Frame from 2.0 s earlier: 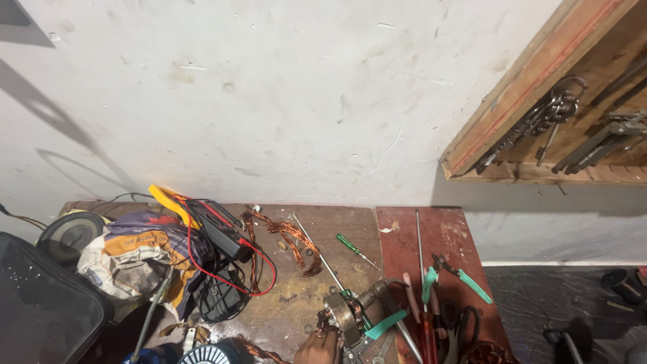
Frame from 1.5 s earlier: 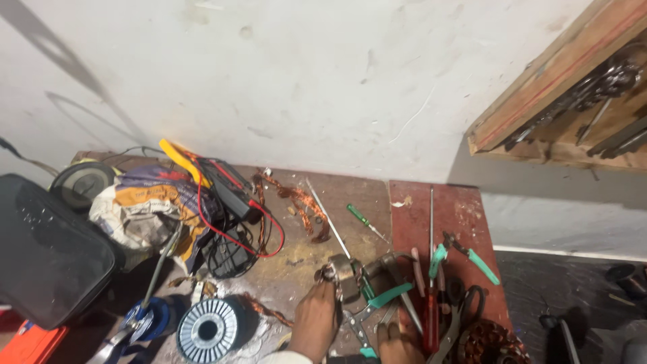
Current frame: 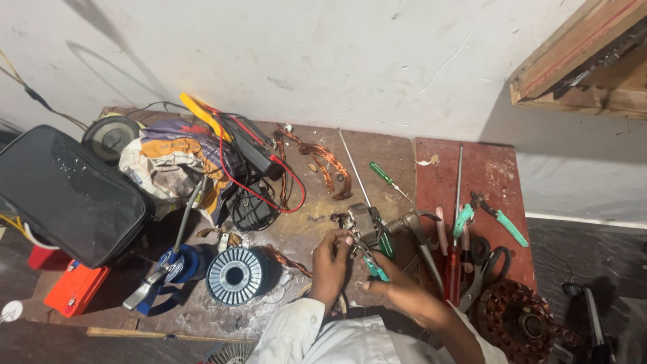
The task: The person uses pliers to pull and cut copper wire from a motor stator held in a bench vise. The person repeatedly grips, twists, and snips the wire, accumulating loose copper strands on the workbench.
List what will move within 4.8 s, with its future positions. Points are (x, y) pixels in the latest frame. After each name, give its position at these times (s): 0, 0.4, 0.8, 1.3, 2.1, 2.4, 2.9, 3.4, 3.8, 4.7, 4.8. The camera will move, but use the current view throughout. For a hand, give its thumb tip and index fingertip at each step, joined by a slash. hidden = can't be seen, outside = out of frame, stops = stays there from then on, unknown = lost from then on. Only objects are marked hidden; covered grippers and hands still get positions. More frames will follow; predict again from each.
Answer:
teal-handled cutting pliers: (372, 263) (381, 278) (368, 271) (366, 271) (359, 237) (357, 238) (359, 250) (356, 243) (357, 225) (360, 252) (359, 252)
small steel motor stator with copper windings: (358, 224) (358, 227) (359, 227) (356, 228) (352, 190) (348, 187) (351, 199) (351, 196) (355, 175) (353, 203) (351, 201)
left hand: (350, 239)/(348, 235) (343, 238)/(347, 240) (349, 240)/(347, 242) (348, 241)/(347, 240) (346, 204)/(346, 206) (341, 202)/(342, 203) (339, 217)/(341, 211) (337, 213)/(341, 205) (344, 192)/(347, 187) (343, 225)/(343, 219) (341, 223)/(342, 218)
right hand: (366, 287)/(368, 259) (377, 302)/(373, 270) (362, 278)/(354, 266) (358, 272)/(351, 260) (353, 242)/(352, 237) (351, 237)/(347, 236) (357, 249)/(358, 251) (346, 245)/(349, 247) (350, 220)/(350, 220) (358, 258)/(361, 259) (359, 254)/(361, 257)

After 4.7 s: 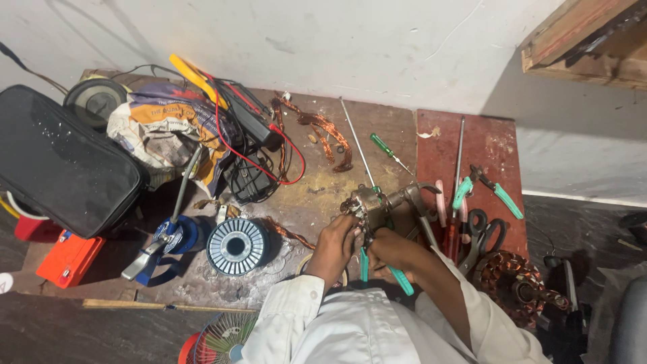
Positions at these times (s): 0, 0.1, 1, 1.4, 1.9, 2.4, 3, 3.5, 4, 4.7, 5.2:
teal-handled cutting pliers: (370, 251) (369, 250) (363, 191) (370, 215) (372, 261) (370, 251) (362, 210) (366, 233) (389, 246) (398, 227) (398, 227)
small steel motor stator with copper windings: (365, 207) (363, 205) (361, 165) (365, 182) (368, 215) (364, 209) (359, 179) (362, 199) (368, 205) (372, 209) (370, 199)
left hand: (356, 229)/(356, 223) (354, 227)/(354, 222) (350, 187)/(351, 180) (353, 204)/(356, 194) (355, 241)/(357, 234) (356, 236)/(349, 236) (355, 204)/(349, 204) (352, 221)/(350, 218) (365, 232)/(360, 227) (355, 219)/(354, 207) (348, 216)/(351, 205)
right hand: (370, 259)/(373, 260) (370, 254)/(373, 257) (354, 219)/(356, 216) (361, 231)/(359, 230) (369, 269)/(366, 266) (362, 265)/(361, 265) (359, 232)/(356, 234) (359, 244)/(357, 240) (384, 263)/(386, 261) (377, 235)/(390, 189) (358, 217)/(383, 184)

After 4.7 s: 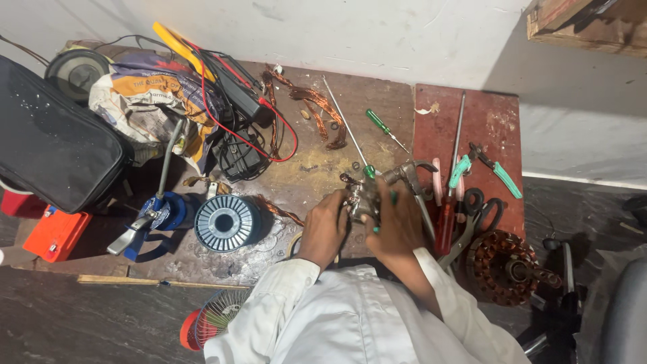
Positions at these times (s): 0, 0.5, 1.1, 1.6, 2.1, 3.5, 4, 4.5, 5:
teal-handled cutting pliers: (378, 231) (378, 231) (378, 231) (378, 231) (417, 257) (371, 244) (357, 241) (336, 243) (332, 242)
small steel motor stator with copper windings: (362, 198) (360, 188) (357, 181) (358, 193) (358, 196) (340, 192) (326, 189) (312, 182) (311, 182)
left hand: (346, 207)/(346, 196) (340, 204)/(343, 194) (332, 209)/(336, 203) (343, 227)/(338, 206) (339, 217)/(340, 207) (313, 168)/(327, 184) (299, 172)/(309, 185) (303, 210)/(299, 205) (293, 198)/(296, 204)
right hand: (366, 221)/(379, 180) (349, 204)/(373, 175) (351, 198)/(367, 166) (356, 206)/(366, 174) (410, 262)/(405, 231) (368, 271)/(360, 235) (357, 257)/(355, 243) (344, 264)/(336, 255) (336, 257)/(331, 255)

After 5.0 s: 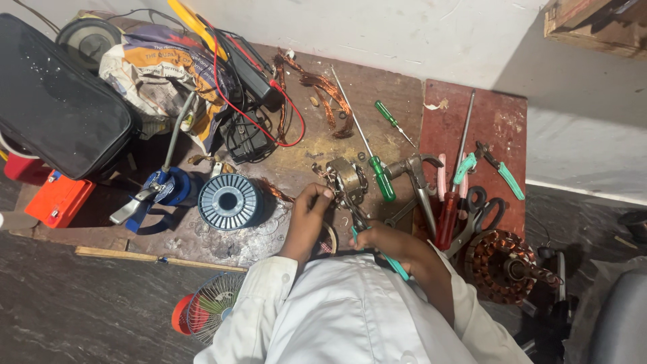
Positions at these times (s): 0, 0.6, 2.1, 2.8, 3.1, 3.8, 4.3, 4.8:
teal-handled cutting pliers: (363, 229) (360, 217) (365, 219) (363, 226) (362, 221) (364, 218) (375, 225) (372, 229)
small steel motor stator with copper windings: (345, 180) (340, 171) (347, 165) (347, 170) (346, 165) (347, 166) (356, 169) (365, 173)
left hand: (329, 192)/(330, 197) (331, 173)/(324, 176) (329, 149)/(337, 159) (330, 160)/(337, 173) (328, 157)/(335, 165) (343, 188)/(337, 175) (357, 178)/(354, 181) (355, 181)/(346, 181)
right hand: (358, 243)/(352, 242) (354, 218)/(343, 227) (360, 225)/(354, 233) (359, 239)/(353, 241) (358, 226)/(350, 234) (362, 223)/(354, 231) (374, 225)/(370, 234) (370, 231)/(369, 238)

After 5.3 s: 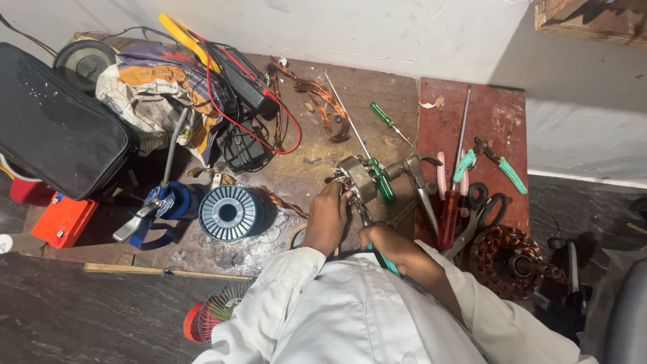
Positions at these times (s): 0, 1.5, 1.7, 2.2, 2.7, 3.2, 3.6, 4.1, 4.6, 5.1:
teal-handled cutting pliers: (370, 233) (372, 226) (373, 225) (369, 227) (367, 230) (364, 218) (361, 212) (367, 197) (359, 189) (361, 186)
small steel motor stator with copper windings: (355, 180) (355, 181) (353, 181) (350, 179) (353, 180) (357, 165) (356, 160) (351, 154) (354, 138) (355, 131)
left hand: (347, 192)/(339, 195) (351, 200)/(339, 193) (350, 200)/(338, 194) (347, 199)/(335, 191) (343, 207)/(329, 197) (375, 253)/(375, 216) (385, 251)/(386, 229) (392, 239)/(394, 229) (349, 183)/(352, 182) (387, 203)/(375, 193)
right hand: (362, 238)/(365, 249) (362, 227)/(362, 236) (365, 226)/(367, 234) (360, 227)/(355, 225) (360, 231)/(358, 234) (353, 207)/(350, 212) (349, 201)/(349, 208) (351, 211)/(353, 218) (350, 189)/(348, 197) (350, 183)/(349, 187)

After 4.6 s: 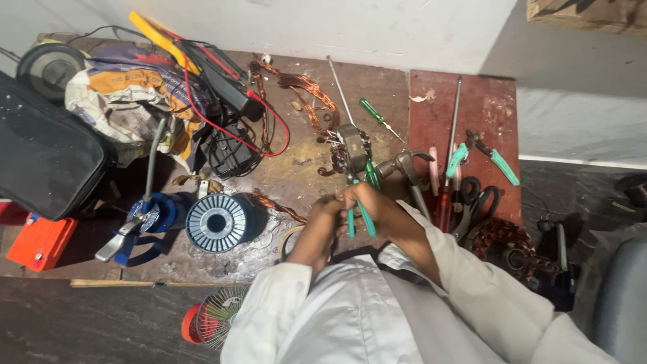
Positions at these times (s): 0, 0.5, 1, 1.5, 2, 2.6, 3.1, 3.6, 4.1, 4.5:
teal-handled cutting pliers: (355, 200) (357, 200) (354, 197) (350, 196) (353, 197) (358, 190) (355, 199) (358, 195) (362, 184) (369, 179)
small steel motor stator with copper windings: (348, 149) (348, 144) (351, 142) (348, 143) (351, 138) (355, 136) (347, 144) (352, 140) (348, 131) (345, 128)
left hand: (345, 197)/(347, 194) (384, 221)/(371, 205) (382, 221)/(364, 202) (370, 230)/(365, 222) (373, 228)/(376, 213) (381, 226)/(364, 215) (376, 235)/(377, 227) (385, 229)/(382, 217) (336, 151)/(333, 138) (337, 146)/(334, 138)
right hand: (346, 200)/(344, 208) (346, 196)/(345, 199) (345, 190)/(343, 196) (323, 177)/(327, 184) (338, 184)/(339, 191) (348, 176)/(344, 185) (337, 188)/(337, 195) (345, 190)/(342, 190) (347, 176)/(348, 183) (356, 179)/(361, 174)

